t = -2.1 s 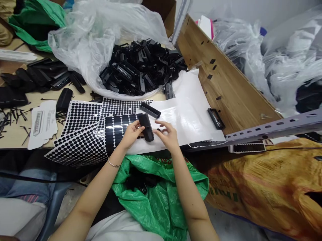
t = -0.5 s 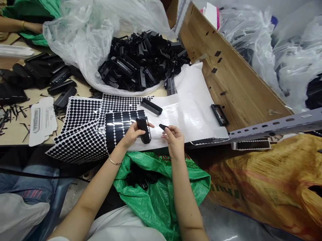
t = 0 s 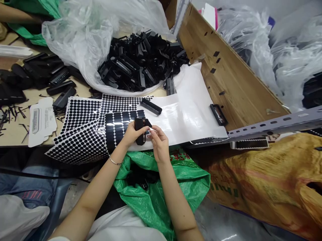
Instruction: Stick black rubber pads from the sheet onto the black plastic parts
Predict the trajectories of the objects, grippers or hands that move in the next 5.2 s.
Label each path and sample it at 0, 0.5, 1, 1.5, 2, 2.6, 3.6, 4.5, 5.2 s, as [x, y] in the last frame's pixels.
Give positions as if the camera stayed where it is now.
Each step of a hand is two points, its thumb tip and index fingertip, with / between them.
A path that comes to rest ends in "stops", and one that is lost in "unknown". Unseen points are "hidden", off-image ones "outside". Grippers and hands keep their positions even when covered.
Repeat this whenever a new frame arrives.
oblong black rubber pad: [147, 122] [148, 124] [146, 124] [146, 124] [148, 124] [148, 125] [147, 125] [147, 123] [148, 134]
oblong black rubber pad: [149, 125] [151, 127] [149, 128] [151, 128] [153, 134] [169, 127] hidden [161, 130] [162, 131]
left hand: [150, 126]/[146, 124] [151, 129]/[147, 125] [151, 131]/[145, 127] [150, 131]/[145, 128] [151, 133]/[148, 129] [150, 128]/[144, 124] [150, 127]/[145, 123] [150, 129]/[146, 124] [153, 135]/[148, 124]
right hand: [151, 131]/[152, 127] [153, 130]/[153, 129] [151, 130]/[151, 132] [151, 130]/[150, 131] [152, 135]/[152, 138] [169, 129]/[169, 131] [163, 127]/[168, 125] [159, 128]/[172, 112] [148, 133]/[149, 135]

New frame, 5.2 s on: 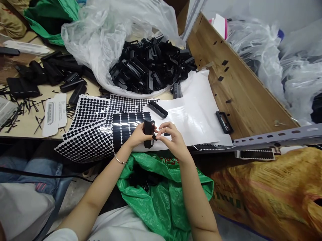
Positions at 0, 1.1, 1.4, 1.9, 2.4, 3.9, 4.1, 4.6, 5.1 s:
black plastic part: [148, 134] [146, 128] [146, 128] [146, 128] [145, 128] [158, 137] hidden hidden hidden
black plastic part: [158, 109] [158, 109] [158, 109] [158, 109] [158, 109] [158, 109] [158, 109] [156, 113] [149, 121]
oblong black rubber pad: [154, 137] [149, 134] [149, 134] [148, 134] [147, 134] hidden hidden hidden hidden
left hand: [159, 138]/[154, 127] [148, 118]/[150, 119] [148, 118]/[149, 119] [148, 118]/[149, 119] [147, 118]/[149, 119] [141, 115]/[148, 119] [136, 113]/[142, 116] [143, 118]/[142, 111] [148, 120]/[146, 119]
right hand: [155, 135]/[156, 137] [151, 136]/[151, 139] [152, 136]/[151, 139] [151, 136]/[150, 139] [149, 135]/[150, 139] [154, 145]/[156, 146] [158, 178]/[159, 173] [159, 119]/[157, 117] [167, 129]/[165, 129]

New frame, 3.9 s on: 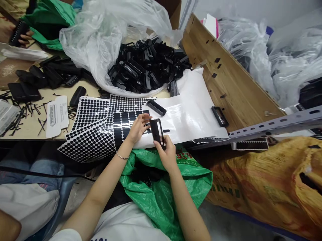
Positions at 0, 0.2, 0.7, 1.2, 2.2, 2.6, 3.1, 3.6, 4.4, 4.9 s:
black plastic part: [156, 108] [156, 108] [155, 110] [148, 118] [151, 116] [152, 119] [151, 120] [153, 119] [154, 121] [157, 127]
oblong black rubber pad: [166, 131] [166, 131] [166, 131] [166, 131] [166, 131] hidden hidden hidden [170, 129] [161, 122]
left hand: [141, 112]/[148, 116] [136, 111]/[142, 114] [143, 115]/[141, 109] [148, 116]/[146, 116] [149, 117]/[147, 114] [152, 118]/[151, 115] [153, 119]/[150, 118] [153, 121]/[151, 119] [153, 120]/[153, 116] [159, 127]/[158, 124]
right hand: [154, 140]/[156, 141] [160, 171]/[160, 166] [158, 116]/[156, 114] [166, 124]/[164, 125] unknown

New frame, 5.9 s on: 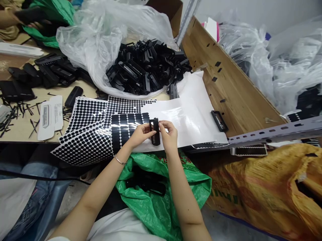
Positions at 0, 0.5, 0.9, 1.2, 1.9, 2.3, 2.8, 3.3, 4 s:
black plastic part: [155, 131] [155, 131] [154, 131] [154, 131] [157, 138] [157, 141] [162, 175] hidden hidden
left hand: [158, 132]/[157, 128] [158, 132]/[157, 128] [158, 132]/[156, 129] [158, 132]/[156, 130] [160, 139]/[157, 137] [160, 141]/[160, 138] [150, 121]/[150, 122] stops
right hand: [159, 122]/[158, 124] [159, 123]/[157, 124] [159, 123]/[157, 124] [158, 123]/[157, 126] [158, 128]/[160, 122] [157, 137]/[156, 122] [157, 177]/[151, 163] [173, 96]/[177, 93] [164, 93]/[165, 94]

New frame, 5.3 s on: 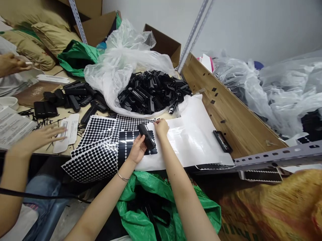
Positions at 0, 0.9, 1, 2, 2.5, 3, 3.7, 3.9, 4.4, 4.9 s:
black plastic part: [147, 137] [153, 142] [153, 142] [153, 142] [151, 140] [147, 139] [160, 151] [160, 150] [160, 149] [156, 145]
oblong black rubber pad: hidden hidden hidden hidden hidden [153, 153] [165, 148] [165, 147] [165, 145] [158, 150]
left hand: [145, 134]/[144, 134] [154, 142]/[153, 138] [154, 142]/[153, 138] [153, 142]/[153, 140] [150, 140]/[149, 138] [146, 136]/[144, 136] [159, 153]/[161, 149] [160, 152]/[160, 149] [159, 148]/[159, 147] [156, 145]/[156, 144]
right hand: [155, 122]/[153, 123] [156, 141]/[157, 142] [156, 141]/[157, 143] [154, 141]/[158, 145] [159, 143]/[157, 139] [156, 150]/[155, 151] [166, 149]/[167, 150] [166, 148]/[174, 143] [167, 146]/[167, 147] [160, 154]/[159, 156]

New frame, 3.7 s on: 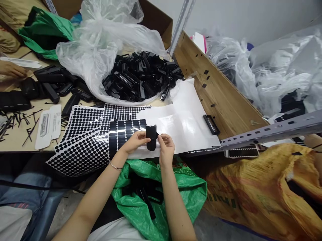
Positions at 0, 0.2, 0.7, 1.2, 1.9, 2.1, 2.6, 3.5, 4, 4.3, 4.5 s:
black plastic part: [151, 137] [151, 137] [151, 135] [147, 132] [147, 131] [147, 132] [147, 132] [147, 132] [147, 134] stops
oblong black rubber pad: [157, 135] [157, 133] [157, 132] [150, 137] [150, 137] [149, 137] [150, 138] [149, 138] hidden hidden hidden
left hand: [151, 139]/[153, 136] [151, 138]/[153, 136] [150, 135]/[151, 133] [147, 131]/[148, 131] [147, 131]/[148, 131] [147, 131]/[148, 131] [148, 131]/[148, 131] [148, 132]/[148, 131] [146, 133]/[148, 133] stops
right hand: [159, 135]/[159, 136] [159, 134]/[166, 128] [159, 132]/[160, 133] [152, 140]/[152, 142] [151, 139]/[151, 142] [151, 139]/[151, 142] [150, 140]/[150, 142] [149, 139]/[152, 143] [150, 138]/[152, 130] [145, 140]/[153, 127] [140, 147]/[148, 131]

